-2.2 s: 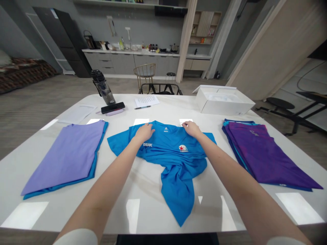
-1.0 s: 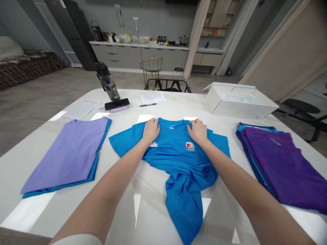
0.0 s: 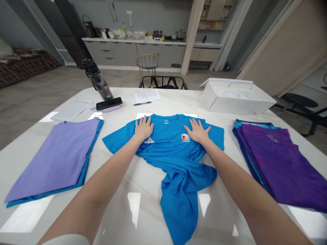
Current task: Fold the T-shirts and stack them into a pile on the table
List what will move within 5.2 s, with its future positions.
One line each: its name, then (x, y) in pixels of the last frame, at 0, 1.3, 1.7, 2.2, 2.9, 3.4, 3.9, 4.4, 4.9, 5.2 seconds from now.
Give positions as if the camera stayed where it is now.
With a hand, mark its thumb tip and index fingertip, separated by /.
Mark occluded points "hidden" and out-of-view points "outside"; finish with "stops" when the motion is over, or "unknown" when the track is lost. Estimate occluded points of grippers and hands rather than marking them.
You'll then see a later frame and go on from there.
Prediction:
blue T-shirt with chest logos: (172, 150) (175, 139) (175, 138) (173, 140) (173, 140) (173, 148) (169, 161) (162, 175) (170, 182) (169, 176)
left hand: (152, 124)/(150, 117) (148, 114)/(148, 112) (167, 135)/(165, 127) (169, 137)/(166, 128) (183, 158)/(185, 151) (181, 170)/(190, 158) (146, 200)/(153, 200) (151, 218)/(148, 204) (151, 217)/(149, 202) (153, 219)/(152, 190)
right hand: (186, 126)/(190, 119) (186, 114)/(191, 110) (188, 113)/(192, 108) (178, 143)/(179, 135) (193, 156)/(197, 148) (185, 174)/(187, 169) (180, 195)/(176, 184) (180, 213)/(177, 202) (223, 227)/(222, 217) (206, 226)/(201, 199)

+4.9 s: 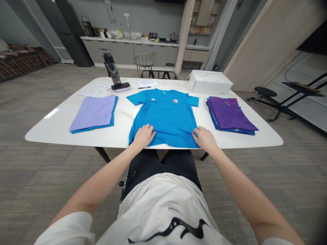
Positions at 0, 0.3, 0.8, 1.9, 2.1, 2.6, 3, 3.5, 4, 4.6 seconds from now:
blue T-shirt with chest logos: (165, 117) (164, 117) (163, 117) (166, 120) (166, 122) (165, 124) (166, 126) (165, 124) (164, 121) (164, 120)
left hand: (155, 132)/(153, 130) (156, 137)/(155, 126) (157, 138)/(156, 127) (164, 113)/(162, 107) (159, 109)/(157, 105) (148, 98)/(144, 96) (141, 97)/(134, 97) (133, 93)/(132, 93) (135, 90)/(134, 90) (147, 87)/(147, 88)
right hand: (191, 135)/(192, 135) (184, 139)/(183, 130) (188, 139)/(190, 127) (170, 113)/(170, 109) (176, 108)/(178, 105) (182, 99)/(187, 97) (190, 99)/(198, 99) (194, 96)/(195, 97) (191, 91)/(192, 92) (178, 88)/(178, 89)

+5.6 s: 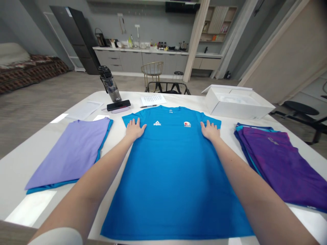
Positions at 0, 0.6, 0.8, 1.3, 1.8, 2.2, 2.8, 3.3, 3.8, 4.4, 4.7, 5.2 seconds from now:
left hand: (146, 124)/(138, 118) (146, 121)/(139, 117) (158, 128)/(156, 122) (159, 144)/(157, 134) (163, 160)/(162, 147) (160, 177)/(159, 160) (167, 203)/(166, 179) (172, 209)/(171, 183) (182, 209)/(182, 185) (180, 216)/(179, 190) (175, 166)/(174, 154) (180, 133)/(178, 127)
right hand: (201, 121)/(208, 120) (200, 124)/(206, 119) (188, 127)/(191, 121) (193, 141)/(197, 134) (191, 156)/(193, 145) (197, 171)/(197, 156) (204, 196)/(205, 176) (208, 208)/(206, 184) (201, 207)/(198, 185) (205, 222)/(200, 195) (200, 158)/(199, 147) (198, 129)/(198, 126)

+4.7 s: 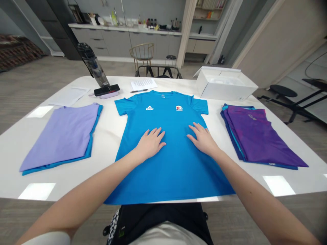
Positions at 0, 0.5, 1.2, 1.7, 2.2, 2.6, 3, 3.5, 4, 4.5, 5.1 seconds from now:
blue T-shirt with chest logos: (167, 140) (167, 140) (172, 125) (174, 122) (157, 122) (152, 131) (152, 129) (148, 127) (151, 134) (154, 139) (154, 145)
left hand: (165, 142)/(165, 132) (171, 114)/(169, 109) (179, 93)/(180, 92) (179, 90)/(179, 91) (161, 85)/(164, 92) (157, 101)/(153, 101) (147, 97)/(148, 98) (140, 92)/(140, 90) (154, 111)/(151, 105) (163, 134)/(165, 126) (163, 140)/(165, 130)
right hand: (188, 134)/(189, 126) (188, 110)/(189, 108) (206, 99)/(205, 100) (205, 93)/(207, 96) (160, 84)/(161, 86) (178, 98)/(173, 94) (171, 94)/(169, 90) (174, 89)/(174, 88) (167, 106)/(168, 101) (173, 131)/(169, 126) (176, 139)/(174, 133)

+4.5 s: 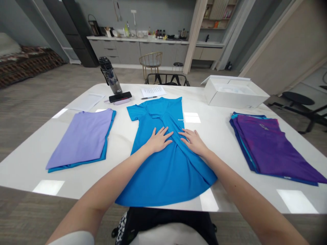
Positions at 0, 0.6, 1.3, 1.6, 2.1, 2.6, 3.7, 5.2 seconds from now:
blue T-shirt with chest logos: (165, 146) (164, 146) (165, 151) (162, 151) (158, 158) (159, 155) (161, 153) (163, 146)
left hand: (172, 141)/(174, 133) (172, 147)/(174, 137) (171, 152)/(172, 146) (174, 163)/(172, 152) (185, 184)/(187, 173) (179, 186)/(182, 185) (163, 192)/(166, 195) (167, 163)/(166, 160)
right hand: (182, 138)/(178, 133) (185, 147)/(183, 141) (194, 179)/(195, 167) (202, 178)/(200, 175) (192, 184)/(189, 180) (196, 188)/(195, 178) (200, 199)/(191, 194) (181, 160)/(183, 159)

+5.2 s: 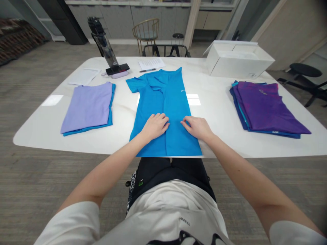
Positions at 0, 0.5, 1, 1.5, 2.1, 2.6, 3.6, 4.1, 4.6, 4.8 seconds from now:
blue T-shirt with chest logos: (165, 112) (164, 113) (162, 115) (163, 112) (163, 108) (170, 113) (169, 121) (170, 117) stops
left hand: (169, 124)/(168, 123) (155, 101)/(154, 97) (133, 80)/(131, 78) (130, 79)/(129, 80) (149, 56)/(147, 59) (177, 63)/(176, 64) (172, 93)/(171, 89) (170, 106)/(169, 99) (160, 113)/(161, 107) (154, 116)/(155, 113)
right hand: (181, 121)/(183, 122) (158, 95)/(156, 95) (145, 78)/(145, 79) (144, 76)/(145, 76) (154, 66)/(153, 67) (175, 67)/(174, 69) (178, 81)/(178, 80) (174, 102)/(174, 96) (168, 108)/(166, 104) (163, 111)/(161, 108)

